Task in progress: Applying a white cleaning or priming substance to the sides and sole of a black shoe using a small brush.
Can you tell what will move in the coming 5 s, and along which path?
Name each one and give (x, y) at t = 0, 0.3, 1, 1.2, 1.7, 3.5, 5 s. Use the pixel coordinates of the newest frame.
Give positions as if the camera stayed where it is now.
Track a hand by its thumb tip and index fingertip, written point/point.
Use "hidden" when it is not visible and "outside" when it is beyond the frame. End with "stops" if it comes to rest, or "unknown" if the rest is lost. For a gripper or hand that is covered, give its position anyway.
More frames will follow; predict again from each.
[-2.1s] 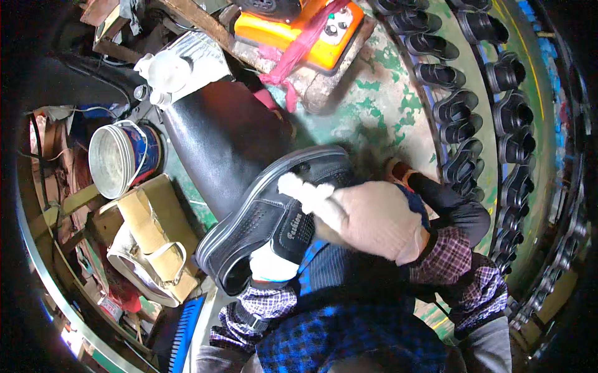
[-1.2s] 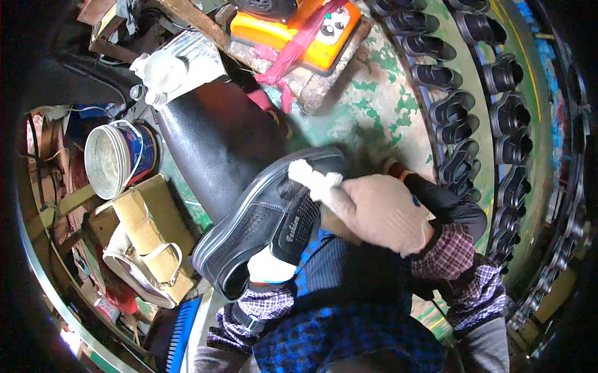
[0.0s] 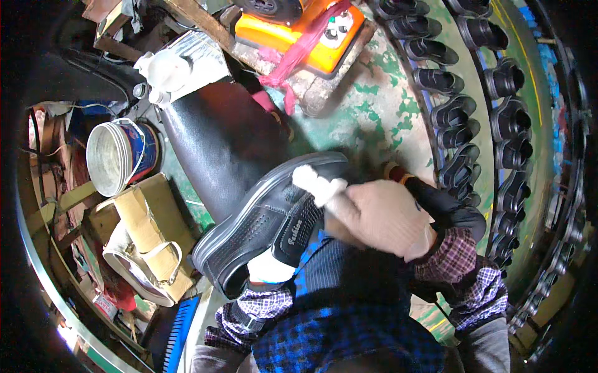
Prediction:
black slip-on shoe: (266, 220) (266, 224) (262, 237) stops
wooden stick with white cloth tip: (336, 200) (354, 174) (342, 210) (333, 208) (299, 183) (321, 185) (284, 174)
small tan sponge block: (336, 226) (346, 207) (316, 199) (307, 197) (285, 191) (300, 192) (272, 182)
left hand: (258, 203)/(289, 181) (263, 208)/(297, 192) (282, 248)/(285, 221) (283, 246)/(288, 222) (281, 243)/(282, 218) stops
right hand: (330, 200)/(350, 213) (347, 175)/(355, 182) (326, 216)/(323, 200) (319, 211)/(319, 200) (284, 195)/(285, 180) (297, 197)/(303, 186) (275, 189)/(292, 182)

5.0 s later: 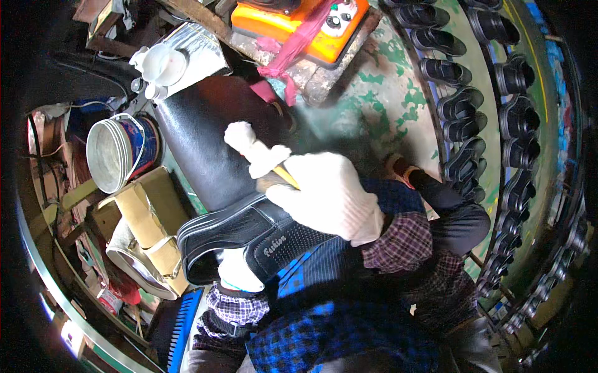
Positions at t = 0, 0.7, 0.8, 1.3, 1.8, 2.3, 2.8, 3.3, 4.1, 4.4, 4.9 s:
wooden stick with white cloth tip: (282, 173) (349, 191) (340, 196) (315, 186) (275, 168) (359, 179) (330, 214) (359, 176) (335, 186) (330, 189) (361, 160)
small tan sponge block: (270, 182) (328, 201) (318, 203) (295, 194) (266, 175) (332, 184) (311, 213) (332, 192) (317, 198) (314, 201) (342, 174)
left hand: (283, 240)/(284, 213) (272, 237)/(285, 213) (276, 235)/(286, 212) (276, 236)/(283, 212) (257, 232)/(280, 210) (267, 231)/(282, 205) (281, 241)/(288, 211) (300, 244)/(296, 212) (280, 238)/(298, 214) (271, 237)/(291, 214) (268, 224)/(297, 203)
right hand: (273, 190)/(291, 182) (322, 211)/(325, 205) (316, 211)/(318, 204) (295, 196)/(303, 184) (275, 180)/(281, 169) (330, 186)/(325, 185) (307, 220)/(323, 216) (330, 195)/(326, 198) (313, 200)/(309, 207) (313, 201)/(308, 207) (333, 182)/(337, 182)

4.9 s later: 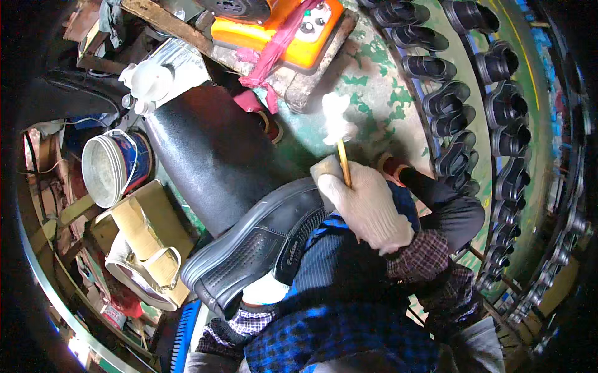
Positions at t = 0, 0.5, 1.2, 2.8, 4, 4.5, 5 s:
wooden stick with white cloth tip: (344, 160) (287, 207) (310, 200) (304, 183) (310, 183) (302, 182) (282, 176)
small tan sponge block: (326, 175) (279, 212) hidden (296, 195) (298, 196) (290, 195) (272, 182)
left hand: (257, 228)/(285, 207) (259, 238)/(273, 216) (277, 227)/(279, 207) unknown
right hand: (317, 184)/(322, 184) (285, 214)/(310, 210) (297, 218)/(304, 201) (301, 201)/(307, 184) (299, 199)/(319, 192) (288, 196)/(308, 188) (276, 187)/(295, 184)

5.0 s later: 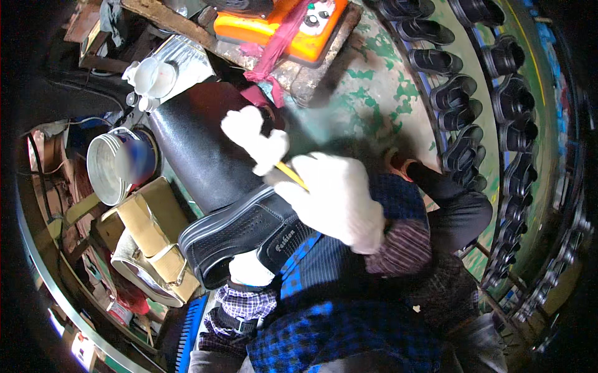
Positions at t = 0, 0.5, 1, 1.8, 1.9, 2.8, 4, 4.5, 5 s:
wooden stick with white cloth tip: (287, 171) (270, 155) (371, 189) (355, 240) (351, 240) (335, 238) (288, 175) (263, 164) (276, 163)
small tan sponge block: (277, 177) (265, 162) (352, 204) (353, 262) (352, 262) (339, 260) (276, 184) (256, 174) (266, 171)
right hand: (281, 182)/(300, 179) (279, 168)/(296, 165) (352, 208)/(348, 208) (359, 248)/(356, 243) (358, 249)/(356, 245) (341, 252)/(358, 255) (281, 189)/(294, 174) (267, 179)/(279, 164) (273, 179)/(288, 168)

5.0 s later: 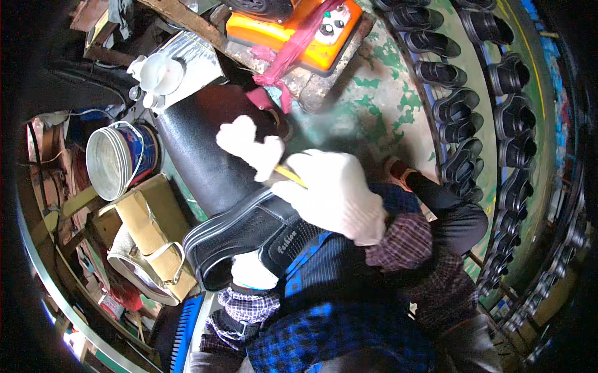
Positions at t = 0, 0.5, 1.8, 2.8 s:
wooden stick with white cloth tip: (286, 173) (318, 191) (266, 150) (285, 149)
small tan sponge block: (276, 179) hidden (261, 155) (277, 154)
left hand: (255, 223)/(282, 201) (259, 217)/(290, 196) (275, 223)/(285, 199) (291, 231)/(288, 207)
right hand: (282, 188)/(297, 177) (303, 199)/(316, 190) (278, 158)/(296, 160) (285, 173)/(302, 171)

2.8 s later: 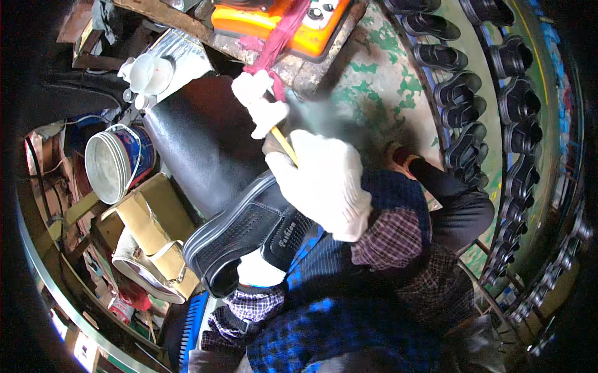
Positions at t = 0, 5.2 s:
black slip-on shoe: (261, 227) (275, 237)
wooden stick with white cloth tip: (281, 140) (401, 151)
small tan sponge block: (273, 145) (381, 159)
left hand: (291, 225)/(288, 199) (287, 246)/(283, 214)
right hand: (282, 166)/(300, 162) (380, 157)/(389, 153)

